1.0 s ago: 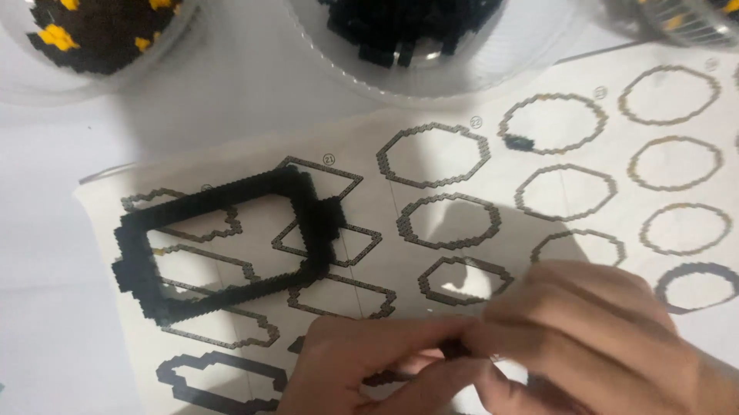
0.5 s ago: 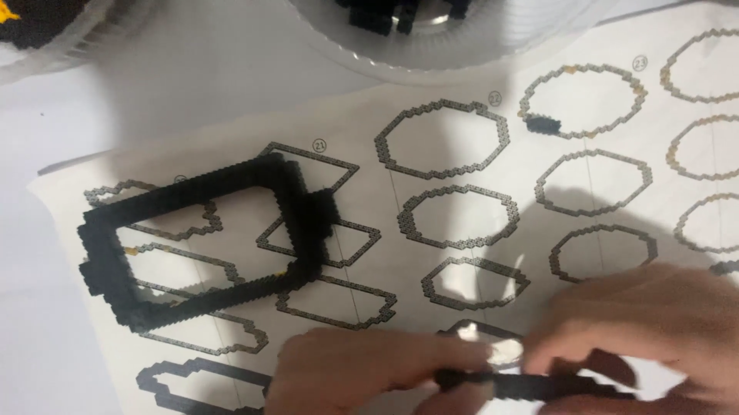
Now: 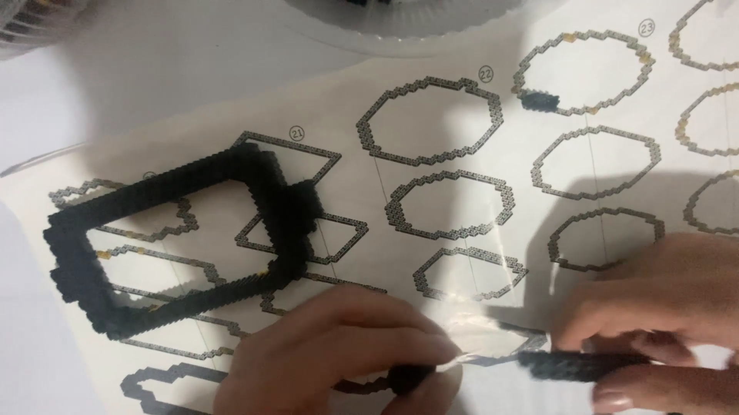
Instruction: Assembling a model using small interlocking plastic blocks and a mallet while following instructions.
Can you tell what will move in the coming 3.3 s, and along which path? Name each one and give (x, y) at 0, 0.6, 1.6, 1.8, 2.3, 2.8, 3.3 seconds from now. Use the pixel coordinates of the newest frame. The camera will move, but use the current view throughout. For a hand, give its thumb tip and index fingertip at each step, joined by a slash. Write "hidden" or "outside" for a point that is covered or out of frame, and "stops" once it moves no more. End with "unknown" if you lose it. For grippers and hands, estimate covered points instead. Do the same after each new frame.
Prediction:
curved black block assembly: (589, 367) (646, 366) (618, 384) (624, 403) outside outside outside
small black block: (410, 378) (438, 414) (463, 382) (468, 345) hidden hidden hidden
left hand: (447, 375)/(455, 360) outside/(484, 412) (463, 409)/(499, 357) (446, 371)/(488, 349) (434, 378)/(482, 394) (427, 379)/(478, 391) (432, 383)/(479, 383)
right hand: (592, 394)/(576, 373) (632, 367)/(620, 369) (501, 385)/(504, 367) (531, 348)/(492, 337) (526, 325)/(497, 329) (521, 331)/(501, 342) (515, 324)/(506, 346)

